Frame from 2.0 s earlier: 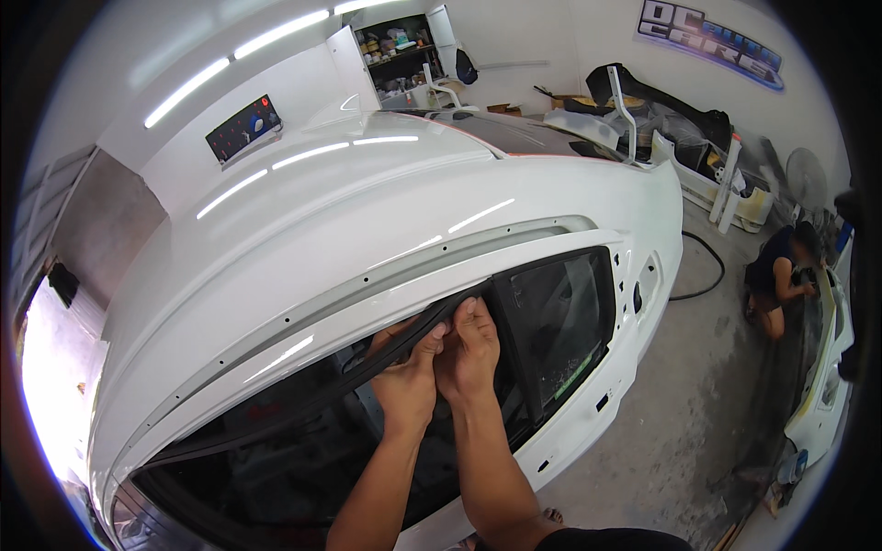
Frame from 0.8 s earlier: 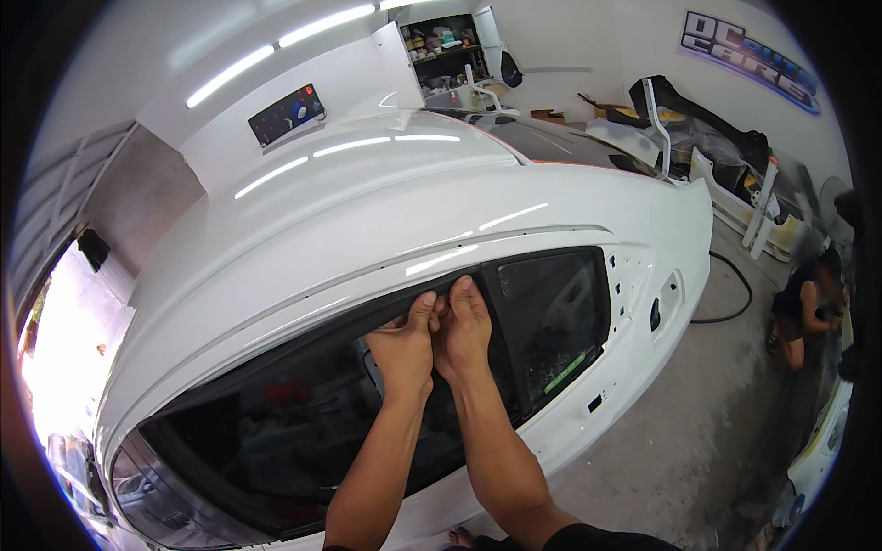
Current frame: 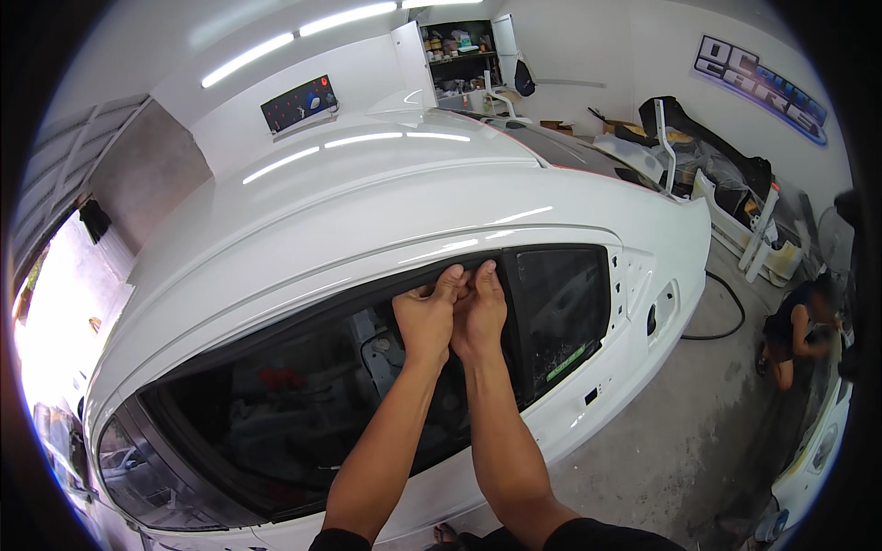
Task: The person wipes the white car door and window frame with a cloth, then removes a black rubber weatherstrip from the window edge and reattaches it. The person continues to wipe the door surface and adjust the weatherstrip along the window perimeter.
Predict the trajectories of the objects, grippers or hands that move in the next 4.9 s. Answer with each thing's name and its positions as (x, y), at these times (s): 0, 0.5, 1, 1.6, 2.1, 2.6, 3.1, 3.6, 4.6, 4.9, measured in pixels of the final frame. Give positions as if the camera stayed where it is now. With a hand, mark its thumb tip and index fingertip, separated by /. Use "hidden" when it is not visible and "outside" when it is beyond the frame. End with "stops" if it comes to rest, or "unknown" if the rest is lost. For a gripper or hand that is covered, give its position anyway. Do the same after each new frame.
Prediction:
black rubber weatherstrip: (386, 285) (374, 290) (352, 294) (364, 291) (399, 275) (403, 270) (410, 278) (414, 292) (358, 298) (353, 304)
left hand: (458, 268)/(452, 274) (461, 269)/(457, 278) (401, 281)/(405, 296) (408, 278)/(408, 289) (524, 341)/(514, 332) (513, 341)/(504, 339) (521, 335)/(510, 336) (527, 309)/(514, 311) (542, 372)/(526, 373) (542, 383)/(535, 380)
right hand: (497, 260)/(467, 273) (508, 254)/(473, 269) (455, 264)/(432, 277) (404, 447)/(427, 437) (534, 376)/(542, 368) (513, 369)/(526, 359) (522, 351)/(531, 360) (522, 375)/(535, 383) (580, 484)/(586, 487) (576, 489)/(583, 490)

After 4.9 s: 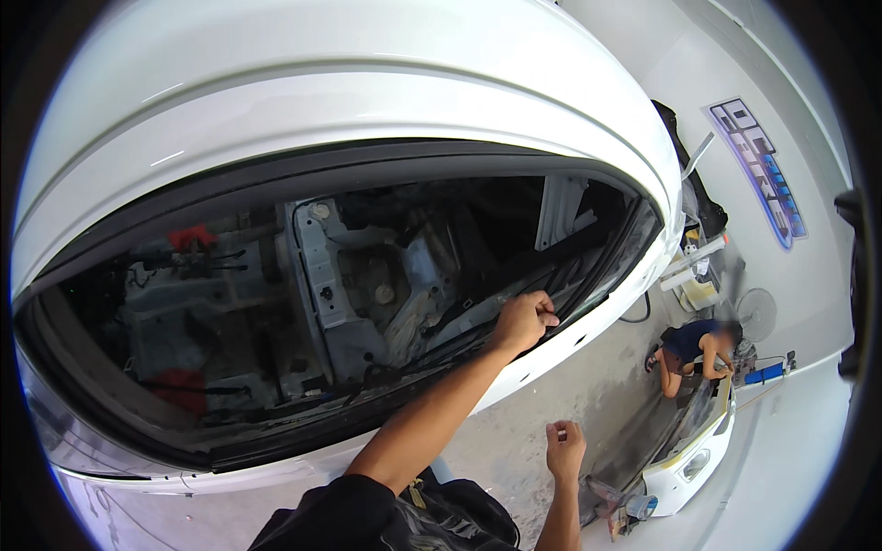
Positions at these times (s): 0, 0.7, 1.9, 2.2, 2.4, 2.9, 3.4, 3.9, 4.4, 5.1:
black rubber weatherstrip: (351, 157) (370, 111) (325, 102) (346, 90) (430, 89) (481, 79) (497, 85) (497, 69) (507, 57) (349, 137)
right hand: (550, 427)/(555, 428) (545, 455)/(548, 457) (522, 461)/(526, 464) (571, 393)/(577, 389) (586, 318)/(578, 304) (583, 316)/(577, 306) (578, 313)/(577, 306) (580, 300)/(578, 292) (585, 295)/(584, 289) (579, 305)/(581, 290)

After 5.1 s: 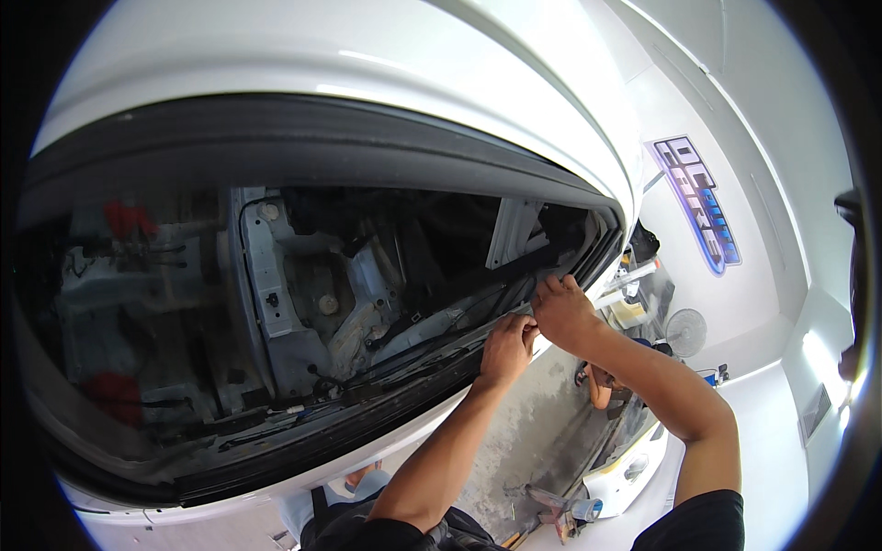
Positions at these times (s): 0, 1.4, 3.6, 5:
black rubber weatherstrip: (365, 135) (454, 172) (537, 173) (537, 173)
left hand: (535, 326)/(530, 325) (539, 323)/(537, 316) (576, 271)/(547, 230) (565, 190)/(518, 201)
right hand: (544, 321)/(545, 308) (581, 302)/(574, 287) (510, 483)/(507, 483) (542, 345)/(537, 340)

